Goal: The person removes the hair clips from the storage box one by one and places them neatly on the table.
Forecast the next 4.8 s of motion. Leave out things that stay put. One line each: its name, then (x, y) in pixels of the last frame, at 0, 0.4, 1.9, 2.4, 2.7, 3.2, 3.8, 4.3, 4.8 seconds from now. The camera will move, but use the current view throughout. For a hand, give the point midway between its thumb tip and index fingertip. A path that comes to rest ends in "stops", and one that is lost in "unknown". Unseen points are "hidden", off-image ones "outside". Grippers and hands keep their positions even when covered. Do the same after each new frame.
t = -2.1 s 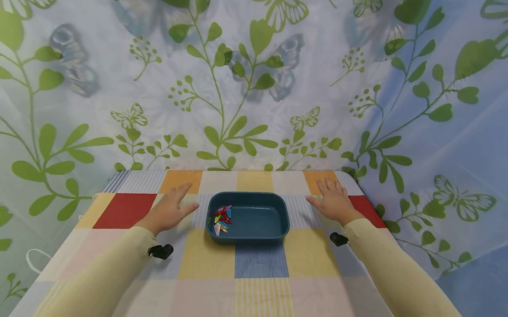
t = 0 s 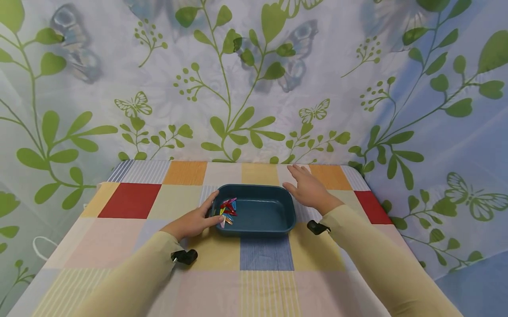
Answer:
red hair clip: (227, 204) (227, 204) (227, 209) (228, 209) (228, 209) (228, 208) (232, 203) (236, 195) (250, 186)
right hand: (290, 176) (266, 179) (231, 212) (229, 215) (230, 215) (230, 215) (231, 211) (236, 197) (251, 187)

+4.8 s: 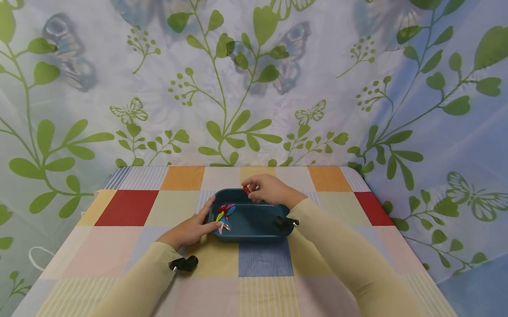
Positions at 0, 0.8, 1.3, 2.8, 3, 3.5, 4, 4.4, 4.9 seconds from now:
red hair clip: (247, 189) (278, 179) (295, 185) (298, 200) stops
right hand: (248, 191) (280, 180) (298, 185) (300, 202) stops

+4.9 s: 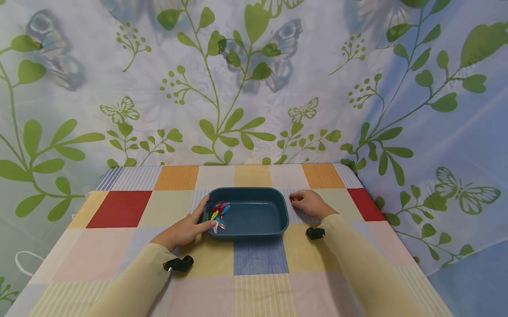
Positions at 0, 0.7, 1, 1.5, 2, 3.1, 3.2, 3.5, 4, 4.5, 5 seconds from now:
right hand: (295, 201) (295, 200) (295, 199) (291, 183) (272, 180) (239, 188) (237, 190) (233, 195) (231, 200) (231, 206) (229, 209)

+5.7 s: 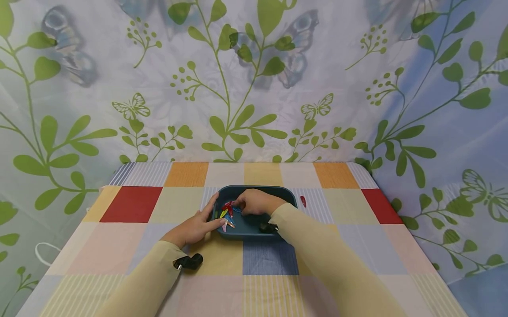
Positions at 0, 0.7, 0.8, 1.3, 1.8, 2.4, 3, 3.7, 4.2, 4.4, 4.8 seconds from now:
light blue hair clip: (237, 210) (237, 210) (237, 210) (237, 207) (237, 203) (240, 195) (248, 187) (265, 178) (282, 178) (290, 178) (300, 180)
right hand: (240, 211) (240, 213) (240, 213) (240, 209) (239, 205) (242, 196) (250, 188) (266, 179) (284, 178) (292, 178) (303, 180)

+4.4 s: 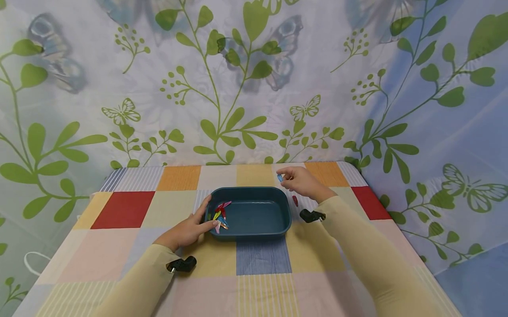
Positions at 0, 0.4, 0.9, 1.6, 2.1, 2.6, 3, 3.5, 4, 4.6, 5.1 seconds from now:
light blue hair clip: (280, 178) (291, 180) (298, 186) (300, 194) (299, 197) stops
right hand: (282, 178) (293, 180) (301, 186) (304, 193) (303, 197) stops

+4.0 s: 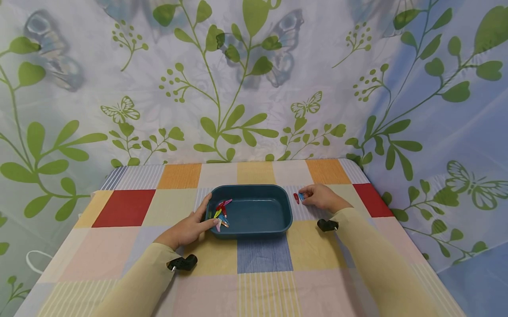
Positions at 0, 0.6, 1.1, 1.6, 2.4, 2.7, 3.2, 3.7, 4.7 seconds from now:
right hand: (305, 199) (305, 199) (304, 199) (305, 200) (305, 199) (306, 193) (285, 181) (254, 188) (231, 203)

